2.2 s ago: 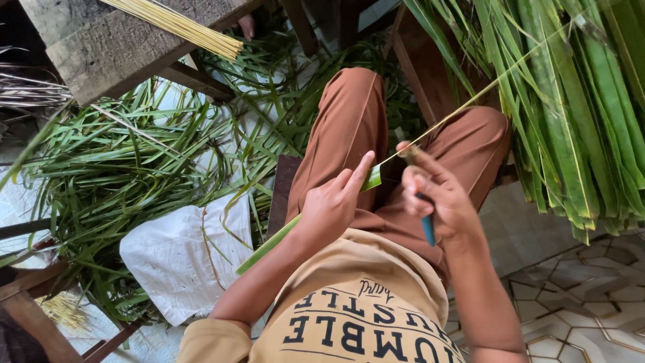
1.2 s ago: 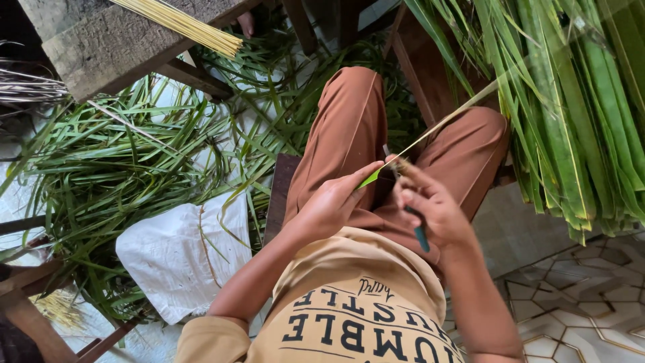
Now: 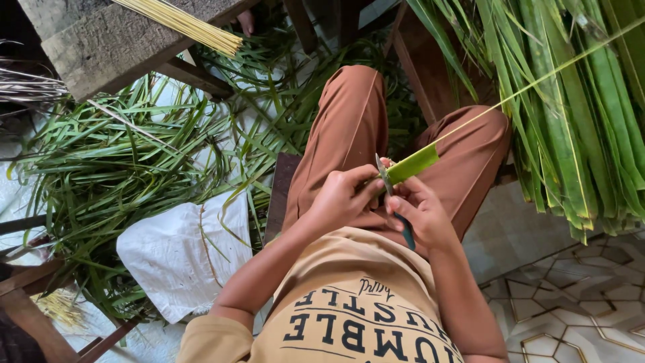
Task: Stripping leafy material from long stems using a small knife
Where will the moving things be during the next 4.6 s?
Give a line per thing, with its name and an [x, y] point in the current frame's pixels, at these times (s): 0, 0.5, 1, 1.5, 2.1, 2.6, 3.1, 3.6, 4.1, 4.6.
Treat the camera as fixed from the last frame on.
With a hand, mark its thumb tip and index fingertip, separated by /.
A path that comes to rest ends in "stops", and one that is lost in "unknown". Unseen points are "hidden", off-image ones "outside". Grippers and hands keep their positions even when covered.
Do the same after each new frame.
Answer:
small knife with blue handle: [394, 201] [395, 200] [401, 187] [398, 178] [395, 188] [419, 193] [396, 197] [415, 197] [441, 176] [441, 174]
green palm leaf with long thin stem: [439, 138] [443, 147] [436, 127] [426, 119] [429, 124] [427, 128] [429, 127] [428, 131] [431, 138] [433, 134]
left hand: [384, 183]/[384, 188] [379, 176]/[379, 196] [382, 182]/[390, 165] [370, 183]/[381, 153] [370, 181]/[379, 150] [365, 185]/[382, 158] [360, 183]/[379, 165] [362, 188]/[378, 161] [362, 192]/[376, 163] [360, 194]/[377, 166]
right hand: [390, 200]/[385, 181] [393, 200]/[388, 191] [402, 183]/[402, 155] [395, 173]/[397, 144] [391, 183]/[391, 149] [412, 181]/[404, 150] [394, 195]/[388, 155] [405, 187]/[398, 148] [442, 170]/[432, 130] [441, 166]/[434, 127]

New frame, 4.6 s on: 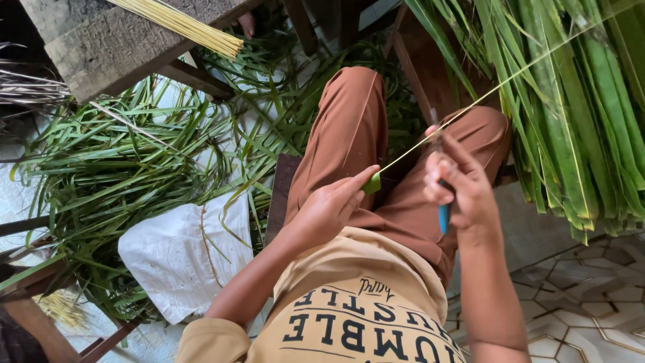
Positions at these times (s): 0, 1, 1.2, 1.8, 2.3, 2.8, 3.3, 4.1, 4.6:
small knife with blue handle: [440, 174] [428, 189] [429, 187] [415, 201] [399, 199] [416, 193] [391, 200] [399, 198] [417, 173]
green palm leaf with long thin stem: [432, 134] [432, 132] [434, 134] [434, 135] [435, 127] [437, 120] [438, 128] [443, 130] [437, 122]
left hand: [360, 194]/[377, 167] [362, 193]/[377, 166] [362, 192]/[376, 165] [365, 190]/[379, 161] [372, 190]/[382, 154] [371, 187]/[376, 180] [377, 182]/[376, 191] [376, 186]/[385, 171] [368, 185]/[383, 169]
right hand: [440, 166]/[433, 127] [425, 177]/[416, 140] [427, 176]/[422, 134] [408, 190]/[399, 150] [396, 192]/[393, 157] [411, 188]/[410, 146] [387, 199]/[379, 167] [395, 194]/[391, 181] [415, 170]/[422, 141]

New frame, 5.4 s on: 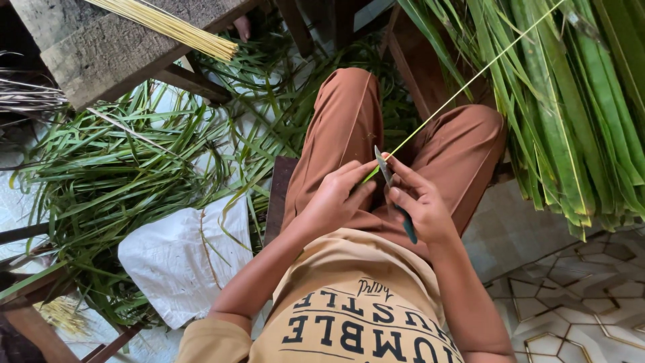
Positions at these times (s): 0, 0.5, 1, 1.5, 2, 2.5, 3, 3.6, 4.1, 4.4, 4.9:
small knife with blue handle: [394, 194] [429, 184] [396, 198] [396, 200] [388, 204] [388, 202] [399, 199] [391, 204] [388, 204] [425, 184] [430, 179]
left hand: [374, 184]/[382, 161] [360, 190]/[382, 172] [358, 190]/[375, 162] [350, 186]/[369, 159] [348, 185]/[365, 160] [361, 189]/[374, 166] [361, 191]/[369, 162] [358, 190]/[367, 161] [361, 186]/[371, 167] [358, 192]/[372, 176] [358, 193]/[371, 174]
right hand: [391, 192]/[390, 157] [428, 170]/[421, 134] [391, 194]/[386, 159] [393, 196]/[382, 158] [385, 197]/[376, 162] [386, 198]/[380, 162] [393, 191]/[385, 155] [388, 195]/[379, 164] [385, 196]/[377, 161] [423, 167]/[415, 129] [430, 166]/[422, 130]

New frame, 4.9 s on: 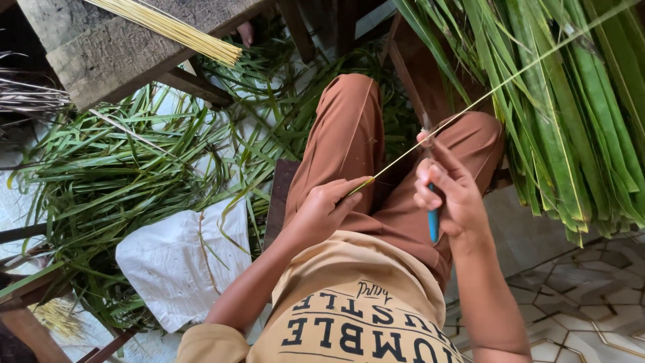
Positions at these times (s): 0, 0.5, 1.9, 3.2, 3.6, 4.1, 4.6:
small knife with blue handle: [430, 182] [411, 194] [395, 201] [390, 200] [398, 183] [428, 168] [407, 194]
green palm leaf with long thin stem: [435, 132] [432, 132] [438, 131] [431, 120] [423, 116] [427, 120] [434, 127]
left hand: [359, 195]/[372, 177] [366, 191]/[376, 172] [371, 189]/[381, 175] [367, 186]/[379, 171] [363, 191]/[376, 171] [351, 202]/[365, 184] [343, 192]/[362, 172]
right hand: [430, 170]/[423, 134] [411, 185]/[404, 149] [391, 198]/[386, 173] [384, 199]/[383, 162] [397, 185]/[396, 155] [429, 160]/[437, 126] [402, 185]/[396, 150]

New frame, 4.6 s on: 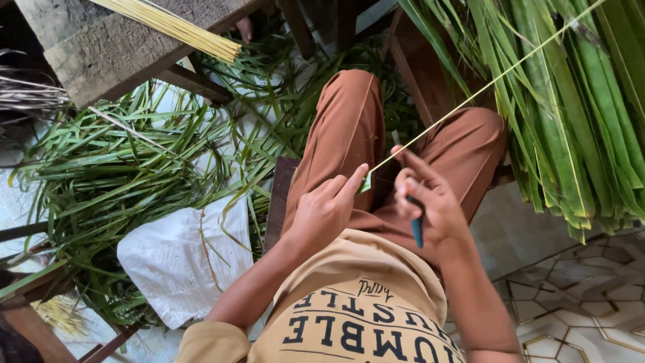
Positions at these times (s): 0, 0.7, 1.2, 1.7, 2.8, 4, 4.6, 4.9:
small knife with blue handle: [409, 192] [420, 188] [409, 198] [407, 199] [411, 198] [420, 187] [391, 204] [394, 204]
left hand: [344, 190]/[363, 169] [344, 189]/[362, 170] [350, 194]/[366, 173] [358, 196]/[373, 176] [352, 195]/[368, 171] [363, 191]/[368, 188] [377, 177]/[379, 186] [375, 185]/[377, 193]
right hand: [404, 182]/[397, 147] [418, 176]/[408, 141] [404, 185]/[394, 151] [401, 189]/[391, 154] [406, 189]/[397, 153] [420, 179]/[416, 138] [387, 205]/[379, 178] [391, 204]/[383, 174]

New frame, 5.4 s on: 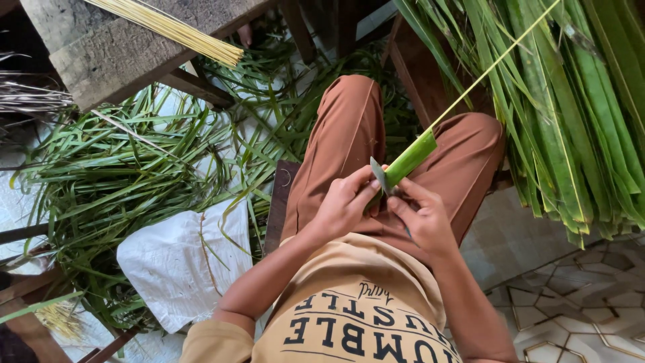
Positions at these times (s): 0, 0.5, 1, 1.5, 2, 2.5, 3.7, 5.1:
small knife with blue handle: [391, 198] [394, 185] [418, 173] [396, 197] [402, 189] [411, 190] [408, 198] [402, 198]
left hand: [380, 178]/[386, 185] [376, 180]/[381, 188] [364, 192]/[368, 198] [378, 179]/[387, 175] [368, 189]/[385, 164] [363, 194]/[377, 171] [354, 193]/[370, 165] [363, 202]/[366, 165]
right hand: [389, 198]/[387, 174] [392, 187]/[388, 164] [418, 168]/[423, 136] [394, 192]/[395, 162] [400, 184]/[399, 154] [404, 180]/[407, 145] [402, 183]/[393, 150] [396, 185]/[390, 150]

